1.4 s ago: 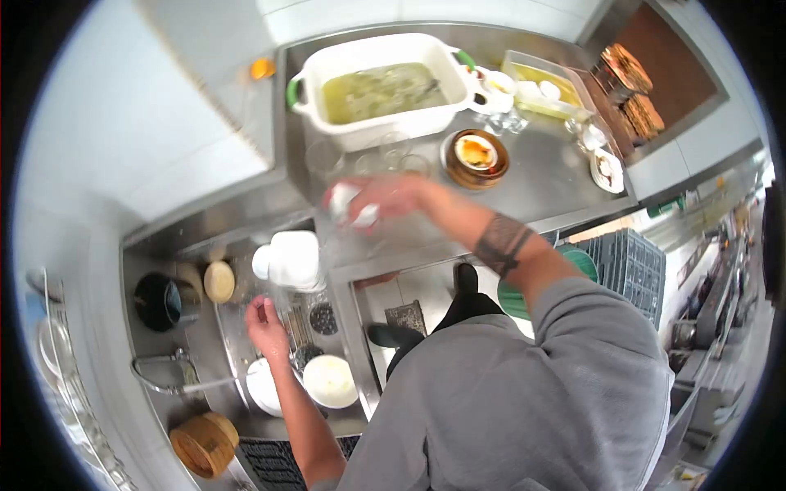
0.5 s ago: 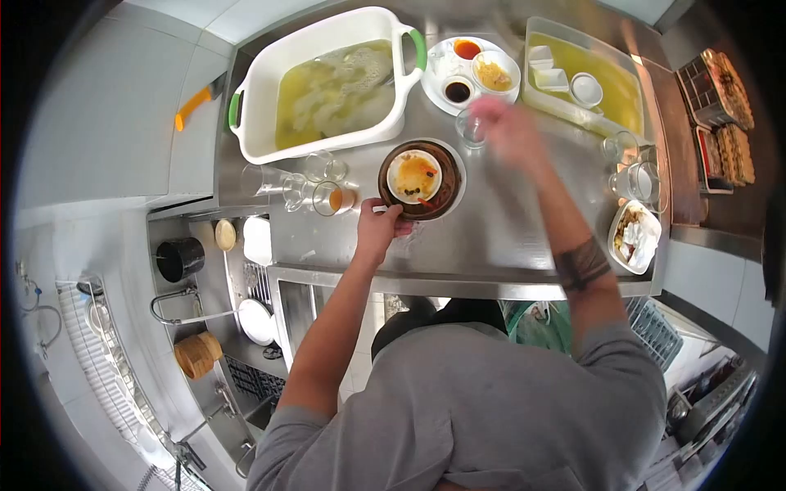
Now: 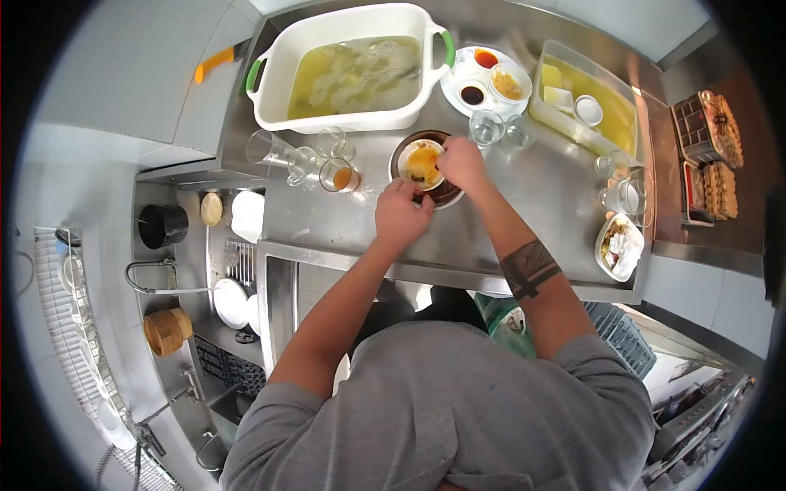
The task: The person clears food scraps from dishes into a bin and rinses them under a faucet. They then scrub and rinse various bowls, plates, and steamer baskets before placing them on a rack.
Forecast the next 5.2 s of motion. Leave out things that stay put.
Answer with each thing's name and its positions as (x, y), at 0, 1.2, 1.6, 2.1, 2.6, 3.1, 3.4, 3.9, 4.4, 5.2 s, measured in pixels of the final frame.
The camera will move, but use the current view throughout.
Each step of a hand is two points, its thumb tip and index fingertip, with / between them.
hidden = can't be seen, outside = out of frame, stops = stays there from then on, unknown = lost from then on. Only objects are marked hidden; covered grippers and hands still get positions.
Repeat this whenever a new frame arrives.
small round white bowl: (421, 164) (182, 286) (188, 281) (188, 287) (191, 285) (192, 284) (203, 286) (199, 291) (201, 280) (201, 294)
soapy scrubbing cloth: hidden (153, 245) (153, 245) (163, 255) (172, 266) (183, 277) (192, 287) (191, 283) (188, 283) (183, 287)
left hand: (424, 194)/(419, 188) (171, 298)/(170, 286) (175, 287)/(175, 275) (175, 294)/(174, 281) (177, 291)/(176, 277) (177, 285)/(177, 272) (190, 291)/(187, 281) (181, 294)/(184, 280) (184, 288)/(191, 282) (180, 287)/(193, 290)
right hand: (439, 153)/(447, 148) (173, 286)/(174, 280) (149, 257)/(145, 254) (173, 221)/(173, 213) (173, 229)/(177, 221) (186, 282)/(178, 274) (195, 292)/(192, 287) (199, 295)/(193, 295) (182, 292)/(185, 280) (176, 294)/(186, 290)

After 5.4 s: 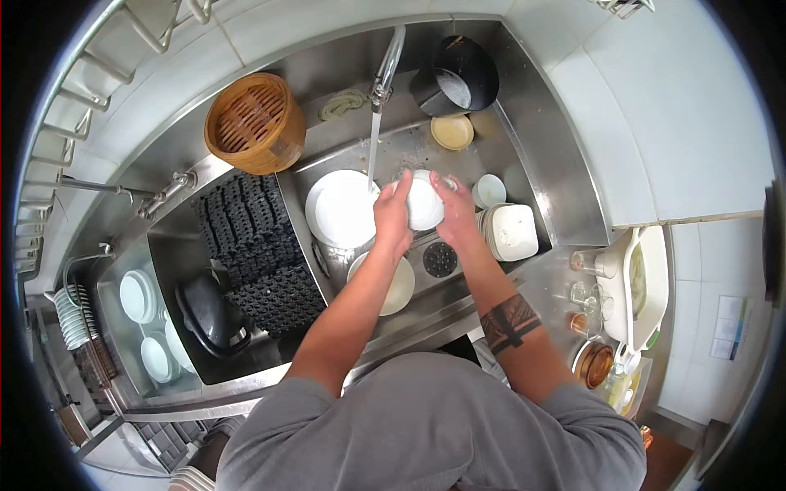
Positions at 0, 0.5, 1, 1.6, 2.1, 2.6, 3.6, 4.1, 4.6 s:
small round white bowl: (422, 201) (425, 201) (440, 197) (424, 176) (423, 202) (423, 227) (417, 235) (406, 200) (391, 184)
soapy scrubbing cloth: (447, 184) (451, 187) (461, 178) (458, 192) (454, 197) (431, 211) (430, 221) (429, 224) (406, 213)
left hand: (407, 171)/(413, 178) (423, 193)/(430, 164) (443, 167)/(445, 164) (406, 163)/(403, 163) (404, 182)/(424, 180) (418, 204)/(421, 196) (422, 209)/(421, 212) (396, 186)/(397, 183) (393, 171)/(395, 179)
right hand: (431, 171)/(429, 171) (437, 175)/(446, 185) (446, 166)/(436, 160) (444, 173)/(444, 176) (441, 191)/(448, 185) (442, 209)/(441, 192) (432, 222)/(436, 211) (422, 212)/(426, 212) (415, 188)/(412, 184)

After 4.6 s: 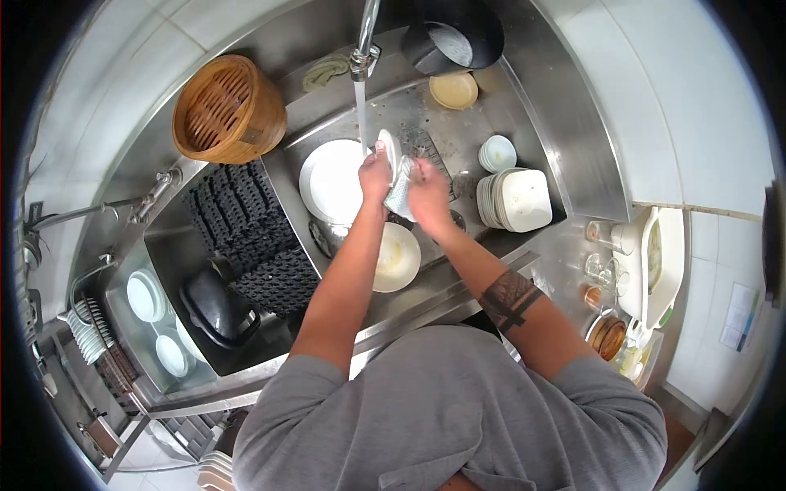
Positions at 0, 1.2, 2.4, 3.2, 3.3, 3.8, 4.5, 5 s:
small round white bowl: (387, 156) (381, 133) (640, 380) hidden hidden hidden hidden hidden
bamboo steamer basket: (607, 336) (607, 336) (608, 340) (636, 320) (582, 311) (290, 148) (197, 100) (200, 102)
left hand: (388, 142)/(391, 150) (372, 96)/(387, 98) (609, 350)/(602, 336) (601, 323)/(618, 313) (566, 318)/(595, 301) (306, 213)/(294, 190) (152, 155)/(175, 136) (317, 185)/(310, 167)
right hand: (413, 161)/(410, 155) (387, 120)/(397, 120) (644, 381)/(647, 380) (606, 385)/(628, 383) (562, 372)/(586, 366) (329, 158)/(322, 137) (193, 99)/(220, 90) (408, 225)/(405, 222)

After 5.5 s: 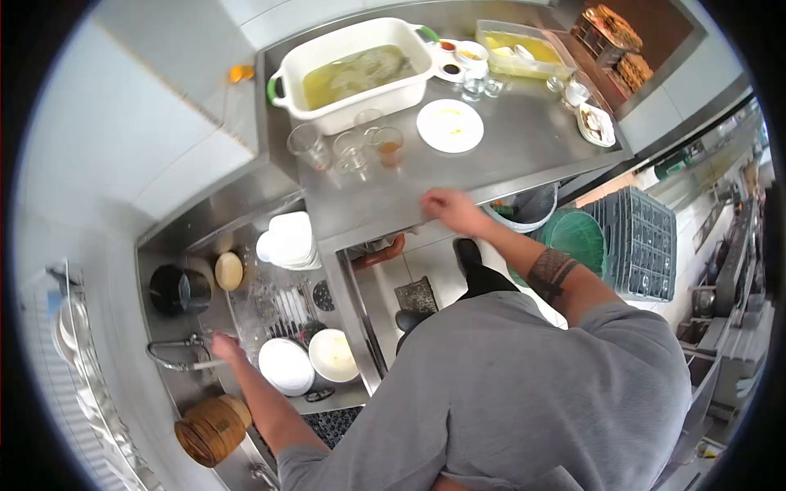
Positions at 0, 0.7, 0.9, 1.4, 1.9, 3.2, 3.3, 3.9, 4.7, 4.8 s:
round white plate: (450, 125) (468, 118) (348, 194) (286, 370) stops
square white dish with food scraps: (596, 124) (596, 124) (596, 124) (596, 124) (596, 124) (633, 162) (636, 172) (644, 195) (636, 172) (634, 168)
left hand: (218, 324)/(221, 328) (327, 271)/(327, 270) (300, 280)/(305, 266) (288, 377)/(289, 373) (266, 342)/(260, 353) (637, 163)/(642, 153) (640, 173)/(645, 166) (645, 191)/(652, 180) (628, 162)/(626, 152) (625, 158)/(623, 147)
right hand: (428, 201)/(425, 200) (486, 125)/(488, 115) (382, 194)/(375, 177) (355, 270)/(351, 265) (579, 133)/(589, 126) (643, 163)/(642, 158) (645, 179)/(641, 176) (654, 192)/(655, 184) (655, 222)/(652, 229) (655, 218)/(651, 223)

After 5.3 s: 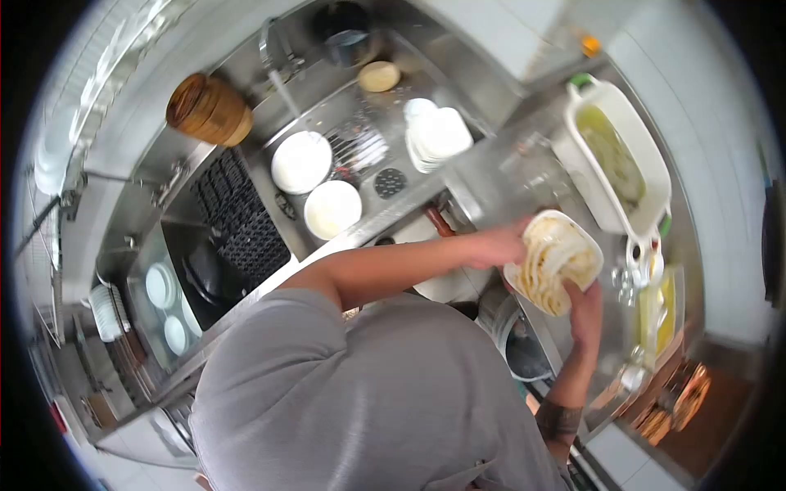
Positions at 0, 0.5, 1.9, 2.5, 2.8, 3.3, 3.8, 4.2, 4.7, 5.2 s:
square white dish with food scraps: (553, 261) (343, 168) (444, 130) stops
large clear glass: (633, 380) (633, 380) (633, 380) (633, 380) (633, 380) (633, 380) (627, 380) (604, 345) (596, 241) (604, 232)
left hand: (522, 261)/(544, 229) (332, 176)/(337, 159) (297, 91)/(299, 92) (302, 102)/(309, 101) (297, 99)/(292, 104) (428, 140)/(423, 131) (599, 369)/(615, 352) (603, 359)/(620, 325) (539, 282)/(541, 272) (575, 349)/(577, 343)
right hand: (570, 278)/(571, 261) (359, 159)/(365, 162) (279, 96)/(287, 89) (285, 117)/(289, 111) (416, 179)/(415, 176) (603, 381)/(613, 380) (632, 389)/(633, 388) (624, 364)/(626, 364) (599, 269)/(602, 259) (637, 395)/(646, 389)

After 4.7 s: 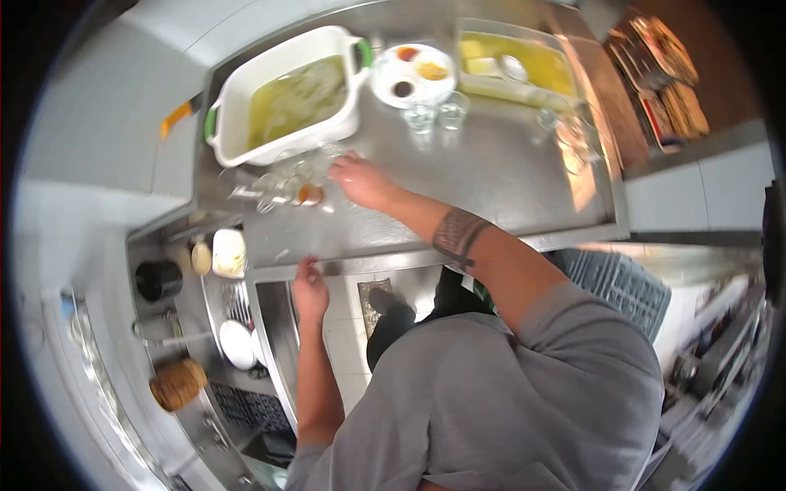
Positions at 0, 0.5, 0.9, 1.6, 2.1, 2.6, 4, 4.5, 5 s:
small clear glass: (548, 120) (548, 120) (556, 110) (407, 206) (284, 223) stops
tall clear glass: (577, 150) (577, 150) (579, 150) (446, 202) (336, 202) (345, 218) (345, 218) (345, 218) hidden
short water glass: (452, 110) (452, 110) (452, 110) (452, 110) (452, 110) (452, 110) (387, 161) hidden hidden
left hand: (320, 263)/(315, 254) (417, 246)/(416, 238) (546, 131)/(547, 105) (395, 224)/(395, 218) (277, 244)/(273, 237) (276, 265)/(274, 249) (344, 179)/(343, 157) (400, 209)/(384, 153) (441, 72)/(439, 80)
right hand: (348, 179)/(337, 173) (594, 141)/(594, 123) (589, 139)/(584, 132) (445, 205)/(442, 195) (348, 210)/(342, 193) (427, 171)/(434, 149) (395, 173)/(390, 169) (425, 185)/(419, 178) (545, 308)/(557, 303)

